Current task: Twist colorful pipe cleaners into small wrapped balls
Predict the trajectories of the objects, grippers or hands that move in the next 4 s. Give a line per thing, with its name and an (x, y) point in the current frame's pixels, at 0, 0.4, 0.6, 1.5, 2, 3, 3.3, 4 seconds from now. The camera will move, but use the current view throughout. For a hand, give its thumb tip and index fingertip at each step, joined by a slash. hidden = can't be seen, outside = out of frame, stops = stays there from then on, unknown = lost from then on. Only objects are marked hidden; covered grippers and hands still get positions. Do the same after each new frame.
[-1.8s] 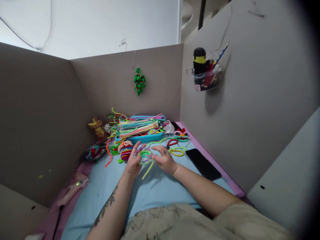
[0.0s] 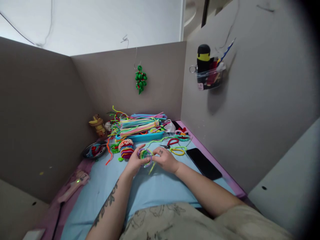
pastel woven pipe cleaner ball: (146, 157) (147, 158) (147, 158) (149, 151) (151, 156) stops
left hand: (150, 159)/(145, 145) (147, 159)/(146, 152) (147, 156)/(146, 154) (153, 160)/(148, 144) (156, 162)/(151, 147) (153, 163)/(148, 144) stops
right hand: (154, 158)/(150, 159) (153, 159)/(151, 162) (154, 159)/(151, 161) (154, 150)/(155, 154) (153, 151)/(157, 158) (156, 159)/(155, 158) stops

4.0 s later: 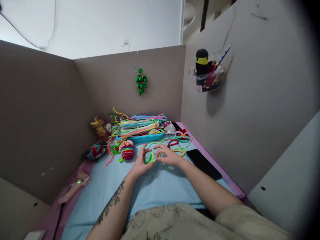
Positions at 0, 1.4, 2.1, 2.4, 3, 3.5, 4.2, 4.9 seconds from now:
left hand: (154, 163)/(147, 144) (151, 157)/(150, 147) (151, 158)/(152, 152) (151, 159)/(153, 152) (150, 159)/(152, 152) (150, 157)/(152, 150) (152, 158)/(153, 151) (153, 159)/(153, 152)
right hand: (157, 159)/(157, 159) (157, 152)/(159, 154) stops

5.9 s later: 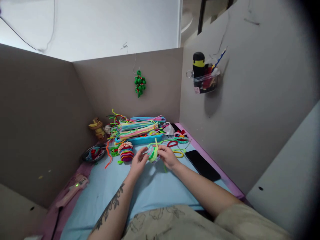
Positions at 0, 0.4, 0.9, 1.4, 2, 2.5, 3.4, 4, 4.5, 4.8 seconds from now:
pastel woven pipe cleaner ball: (153, 153) (151, 151) (148, 152) (144, 152) (147, 152) stops
left hand: (148, 154)/(147, 148) (150, 158)/(147, 147) (149, 155)/(138, 146) (143, 152)/(135, 146) (142, 152)/(141, 148) (145, 152)/(145, 150) (146, 154)/(144, 149) (146, 154)/(144, 148) (146, 154)/(144, 148) (148, 155)/(147, 150)
right hand: (156, 151)/(159, 153) (158, 150)/(159, 151) (154, 152)/(155, 154) (158, 151)/(157, 147) (156, 155)/(153, 156) (155, 153)/(155, 155) (153, 156)/(156, 155) (155, 153)/(154, 154) (153, 154)/(151, 152) (154, 154)/(153, 156)

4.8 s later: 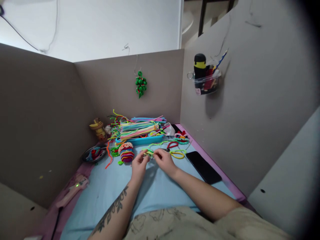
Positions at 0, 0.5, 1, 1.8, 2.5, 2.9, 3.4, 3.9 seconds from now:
left hand: (149, 156)/(148, 151) (148, 156)/(145, 150) (148, 155)/(146, 150) (147, 154)/(142, 147) (148, 155)/(144, 150) (150, 156)/(145, 151) (146, 154)/(141, 150) (148, 154)/(142, 151)
right hand: (155, 155)/(154, 157) (154, 157)/(154, 159) (155, 158)/(153, 159) (152, 155)/(152, 155) (152, 155)/(153, 154) (151, 156)/(151, 155) (151, 158)/(152, 153) (156, 150)/(158, 152)

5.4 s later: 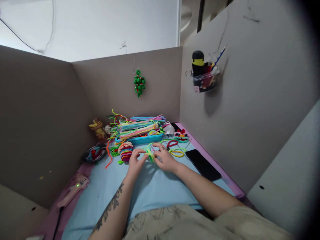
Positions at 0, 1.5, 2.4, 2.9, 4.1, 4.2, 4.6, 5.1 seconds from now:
pastel woven pipe cleaner ball: (150, 154) (146, 156) (153, 159) (148, 157) (154, 164) (154, 164) (154, 163) (154, 161)
left hand: (148, 155)/(146, 153) (153, 160)/(147, 147) (158, 166)/(154, 152) (154, 160)/(149, 150) (153, 160)/(153, 154) (154, 161)/(153, 158) (152, 159)/(150, 160) (149, 155)/(147, 153)
right hand: (156, 158)/(154, 159) (157, 157)/(150, 156) (153, 154)/(155, 155) (153, 155)/(155, 151) (154, 160)/(153, 155) (154, 162)/(152, 158) (155, 162)/(153, 155) (155, 159)/(157, 154)

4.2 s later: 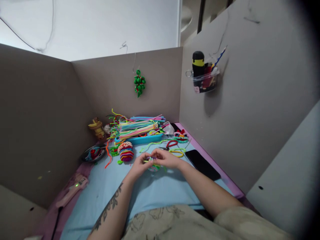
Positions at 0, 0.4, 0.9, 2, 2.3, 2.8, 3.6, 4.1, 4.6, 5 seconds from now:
pastel woven pipe cleaner ball: (154, 164) (153, 163) (153, 161) (148, 157) (147, 159) stops
left hand: (153, 161)/(152, 158) (151, 159)/(149, 160) (148, 155)/(146, 153) (153, 160)/(151, 149) (144, 160)/(148, 150) (142, 161)/(148, 153) (144, 160)/(149, 155) (143, 160)/(149, 155) (138, 159)/(144, 152) (140, 160)/(145, 153)
right hand: (153, 162)/(151, 158) (155, 162)/(153, 155) (154, 159)/(156, 154) (153, 154)/(156, 152) (154, 154)/(154, 149) (152, 160)/(151, 161) (151, 159)/(152, 162) (150, 160)/(154, 161) (153, 156)/(153, 157) (152, 154)/(154, 155)

